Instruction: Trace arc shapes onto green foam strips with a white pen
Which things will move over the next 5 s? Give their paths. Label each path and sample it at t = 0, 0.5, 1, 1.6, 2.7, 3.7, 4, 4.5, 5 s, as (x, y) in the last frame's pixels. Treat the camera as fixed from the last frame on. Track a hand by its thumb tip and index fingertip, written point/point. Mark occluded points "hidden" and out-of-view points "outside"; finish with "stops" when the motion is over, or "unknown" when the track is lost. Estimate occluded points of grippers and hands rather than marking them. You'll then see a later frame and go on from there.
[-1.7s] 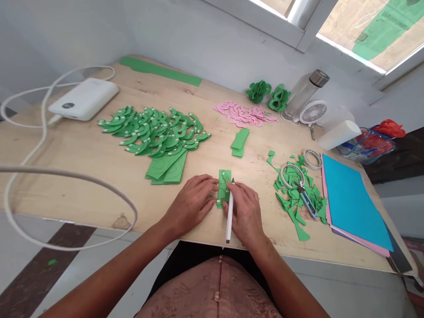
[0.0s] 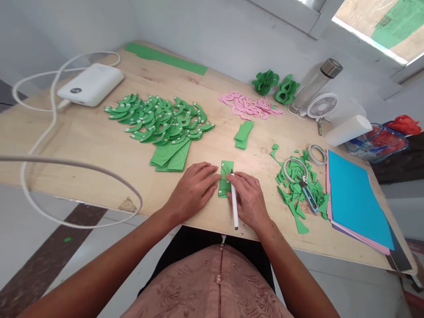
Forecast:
white pen: (235, 201) (234, 201) (241, 197) (241, 198) (237, 201) (236, 202) (236, 202) (251, 179) (247, 174)
right hand: (230, 192)/(223, 177) (230, 192)/(223, 177) (235, 187)/(231, 174) (234, 188)/(230, 175) (230, 190)/(224, 178) (229, 190)/(222, 178) (229, 190)/(222, 178) (232, 172)/(227, 170) (227, 171)/(227, 176)

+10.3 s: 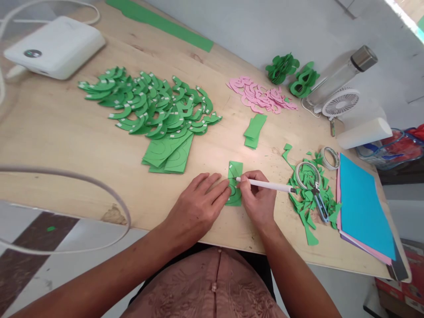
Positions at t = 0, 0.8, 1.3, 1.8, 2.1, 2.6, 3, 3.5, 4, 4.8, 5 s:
white pen: (265, 185) (266, 184) (266, 184) (266, 184) (265, 184) (263, 184) (261, 183) (259, 183) (258, 182) (246, 222) (243, 221)
right hand: (242, 178)/(240, 183) (244, 178)/(240, 183) (244, 178)/(241, 183) (243, 177)/(241, 182) (243, 177)/(241, 181) (240, 176)/(239, 178) (239, 175)/(236, 175) (237, 175)/(235, 174) (237, 175)/(234, 173) (239, 204)/(230, 189) (237, 204)/(229, 190)

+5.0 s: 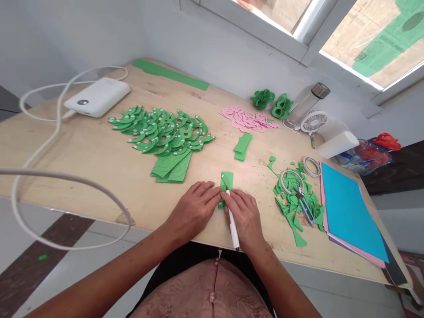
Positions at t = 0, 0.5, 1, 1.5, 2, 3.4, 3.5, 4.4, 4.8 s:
white pen: (233, 221) (233, 220) (234, 219) (249, 213) (239, 214) stops
green arc-shaped template: (225, 191) (225, 192) (225, 192) (235, 197) (233, 194) (246, 188) stops
green foam strip: (226, 189) (228, 191) (228, 192) (230, 193) (230, 193) (184, 165) (181, 163) (175, 167) (175, 167)
green foam strip: (243, 144) (243, 144) (243, 144) (243, 144) (243, 144) (243, 144) (243, 144) (243, 144) (236, 153)
left hand: (216, 201)/(223, 198) (212, 190)/(223, 182) (213, 188)/(225, 182) (222, 200)/(221, 196) (222, 198)/(222, 194) (183, 143)/(186, 145) (178, 141)/(183, 143) (225, 153)/(225, 152) unknown
right hand: (227, 206)/(220, 194) (227, 206)/(220, 195) (228, 206)/(220, 194) (243, 201)/(240, 189) (236, 204)/(235, 193) (249, 203)/(247, 195) stops

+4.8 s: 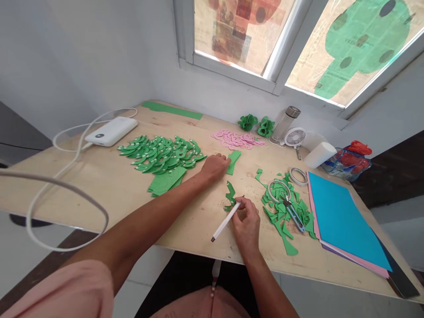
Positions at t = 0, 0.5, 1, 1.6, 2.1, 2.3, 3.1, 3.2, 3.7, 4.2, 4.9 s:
white pen: (227, 220) (230, 220) (225, 221) (216, 218) (215, 222) (214, 220) (211, 225) stops
green arc-shaped template: (230, 195) (230, 195) (225, 195) (217, 201) (215, 201) stops
green foam strip: (225, 167) (214, 180) (215, 202) (214, 200) (214, 200) stops
right hand: (236, 210)/(234, 202) (236, 207)/(236, 201) (226, 208)/(228, 203) (224, 211)/(224, 202) (221, 215)/(216, 201) (221, 214)/(215, 199) (220, 216)/(210, 202) stops

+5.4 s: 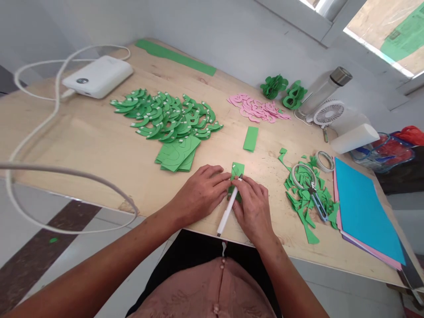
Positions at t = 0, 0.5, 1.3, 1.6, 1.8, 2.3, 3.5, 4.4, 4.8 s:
white pen: (229, 208) (228, 208) (229, 208) (229, 207) (229, 208) (229, 208) (257, 180) (264, 168) (261, 166)
left hand: (227, 188)/(233, 186) (227, 189)/(229, 190) (229, 188)/(233, 187) (226, 188)/(233, 181) (227, 188)/(237, 175) (227, 189)/(235, 177) (227, 188)/(235, 179) (227, 188)/(233, 181) (227, 187)/(232, 181)
right hand: (238, 198)/(230, 183) (237, 198)/(230, 184) (238, 198)/(231, 183) (237, 198)/(231, 183) (237, 197)/(232, 183) (237, 198)/(231, 182) (242, 167)/(238, 158) (246, 158)/(240, 160) (244, 160)/(244, 165)

